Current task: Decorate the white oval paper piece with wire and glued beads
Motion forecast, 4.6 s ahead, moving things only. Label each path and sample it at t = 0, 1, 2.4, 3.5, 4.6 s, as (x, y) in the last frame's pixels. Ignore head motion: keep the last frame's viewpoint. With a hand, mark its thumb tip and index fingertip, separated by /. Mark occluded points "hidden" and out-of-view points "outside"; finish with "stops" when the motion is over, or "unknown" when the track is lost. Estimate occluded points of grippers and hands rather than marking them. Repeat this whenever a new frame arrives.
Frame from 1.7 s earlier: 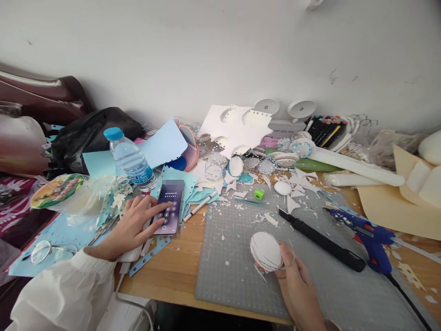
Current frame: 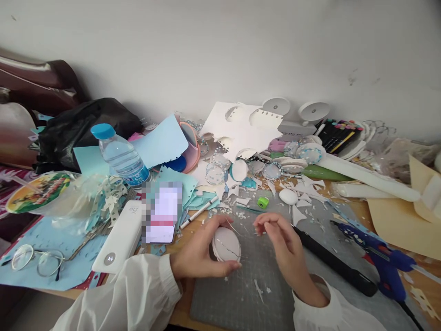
white oval paper piece with wire: (226, 246) (228, 242) (243, 224) (231, 247) (229, 255)
left hand: (236, 267)/(232, 222) (240, 280)/(231, 216) (182, 201)/(161, 183) (226, 262)/(242, 229) (222, 237)/(243, 246)
right hand: (267, 220)/(261, 229) (240, 255)/(240, 263) (254, 230)/(253, 238) (252, 268)/(241, 274) (256, 277)/(244, 281)

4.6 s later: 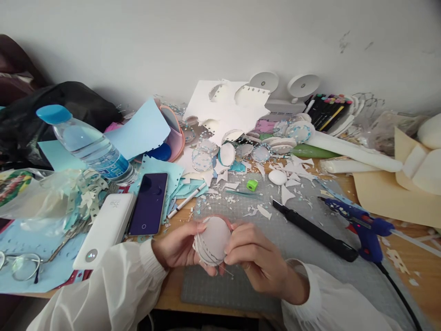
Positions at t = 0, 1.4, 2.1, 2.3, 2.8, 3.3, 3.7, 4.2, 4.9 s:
white oval paper piece with wire: (213, 241) (205, 218) (208, 226) (208, 227) (212, 233) stops
left hand: (206, 223)/(229, 230) (213, 235)/(210, 200) (216, 246)/(219, 210) (212, 243)/(220, 211) (218, 256)/(227, 217) (220, 254)/(228, 222) (222, 258)/(228, 216) (223, 258)/(228, 222) (224, 259)/(229, 223)
right hand: (239, 260)/(227, 265) (241, 236)/(235, 234) (230, 222)/(231, 218) (232, 225)/(231, 215) (236, 232)/(230, 223) (234, 235)/(224, 229) (236, 226)/(232, 221) (236, 228)/(228, 229) (234, 229)/(227, 229)

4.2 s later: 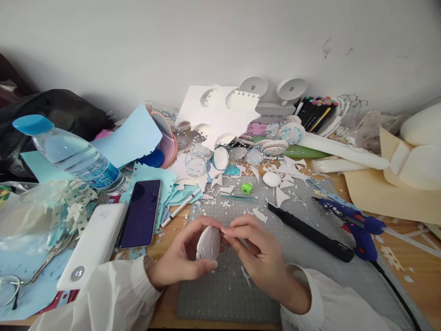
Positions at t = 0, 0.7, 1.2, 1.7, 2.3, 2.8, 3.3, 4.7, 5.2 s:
white oval paper piece with wire: (208, 244) (208, 244) (209, 247) (204, 229) (210, 237) (217, 239) (205, 263) (203, 271) (211, 254)
left hand: (218, 270)/(222, 230) (219, 270)/(223, 232) (220, 274)/(225, 234) (203, 249)/(207, 202) (212, 267)/(217, 215) (224, 259)/(222, 219) (212, 283)/(211, 237) (196, 257)/(203, 230) (216, 272)/(228, 240)
right hand: (230, 236)/(222, 238) (229, 237)/(221, 238) (231, 244)/(217, 244) (246, 215)/(236, 210) (228, 232)/(231, 228) (227, 223)/(228, 219) (292, 213)/(283, 213) (245, 233)/(229, 232) (242, 197)/(236, 198)

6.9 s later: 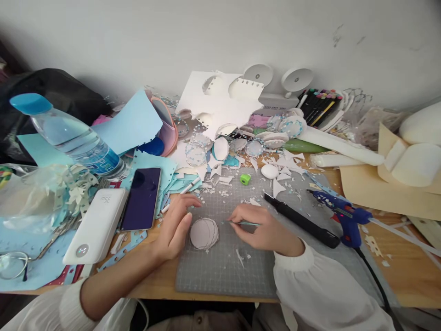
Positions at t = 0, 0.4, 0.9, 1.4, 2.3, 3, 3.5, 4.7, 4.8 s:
teal tweezers: (243, 222) (246, 227) (251, 220) (245, 224) (219, 191) (229, 198) (224, 211) (244, 212) (249, 234)
left hand: (187, 214)/(201, 209) (185, 199)/(197, 202) (184, 201)/(198, 207) (186, 201)/(199, 209) (169, 195)/(177, 195) (195, 207)/(200, 207) (199, 217)/(203, 219) (196, 211)/(204, 217) (201, 219)/(210, 226)
right hand: (235, 223)/(236, 230) (237, 227)/(239, 233) (238, 222)/(242, 227) (235, 224)/(237, 233) (213, 191)/(216, 194) (223, 198)/(233, 204) (222, 214)/(230, 214) (233, 209)/(240, 215) (232, 222)/(234, 230)

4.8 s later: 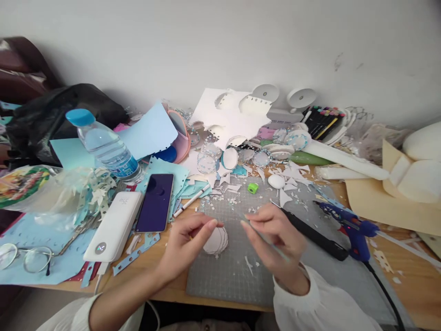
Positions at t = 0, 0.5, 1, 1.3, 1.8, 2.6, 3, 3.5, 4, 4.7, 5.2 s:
white oval paper piece with wire: (216, 240) (216, 240) (216, 240) (216, 240) (216, 240) (216, 240) (216, 240) (216, 240) (216, 240) (216, 240) (225, 237)
teal tweezers: (265, 235) (216, 309) (175, 314) (194, 257) (200, 243) (205, 249) (205, 250) (202, 245) (200, 241) (256, 211) (267, 201)
blue hot glue gun: (351, 226) (351, 226) (352, 226) (395, 222) (269, 205) (266, 212) (266, 214) (355, 218) (354, 227) stops
left hand: (217, 221)/(223, 229) (208, 265)/(207, 287) (181, 268)/(179, 294) (204, 221)/(198, 242) (213, 215)/(204, 234) (219, 226)/(204, 241) (219, 226)/(204, 241) (212, 216)/(208, 236) (207, 209)/(208, 228) (226, 242)/(222, 219) (213, 242)/(238, 240)
right hand: (246, 226)/(249, 232) (270, 288)/(254, 280) (339, 227)/(352, 235) (363, 223)/(382, 229) (260, 212)/(270, 224) (261, 220)/(266, 232) (261, 221)/(265, 231) (343, 223)/(349, 223) (361, 267)/(374, 278) (243, 208)/(237, 205) (264, 198)/(263, 200)

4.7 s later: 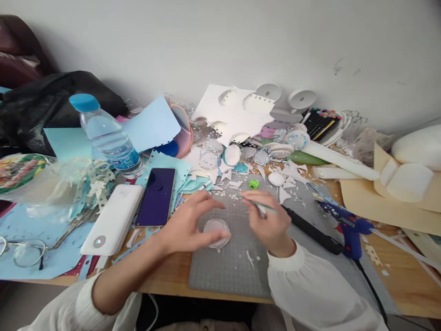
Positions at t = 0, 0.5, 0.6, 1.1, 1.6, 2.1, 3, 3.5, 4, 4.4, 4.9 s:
white oval paper piece with wire: (216, 232) (228, 231) (231, 232) (232, 227) (225, 221) (229, 226) (225, 223) (222, 210) (227, 211) (221, 204) (227, 218)
teal tweezers: (260, 205) (270, 196) (264, 196) (256, 203) (262, 201) (265, 203) (260, 204) (259, 204) (265, 204) (267, 200) (276, 199)
left hand: (232, 235)/(225, 213) (216, 236)/(241, 233) (221, 239)/(245, 239) (217, 232)/(240, 223) (209, 230)/(236, 224) (213, 236)/(238, 233) (213, 231)/(231, 212) (216, 221)/(230, 206) (225, 230)/(222, 193) (218, 209)/(221, 189) (220, 214)/(223, 206)
right hand: (247, 202)/(242, 199) (267, 193)/(266, 195) (266, 194)/(262, 199) (256, 199)/(256, 202) (265, 196)/(266, 197) (269, 197)/(271, 199) (263, 199)/(263, 200) (261, 199)/(262, 200) (270, 199)/(270, 201) (277, 192)/(278, 196) (277, 197)/(278, 199)

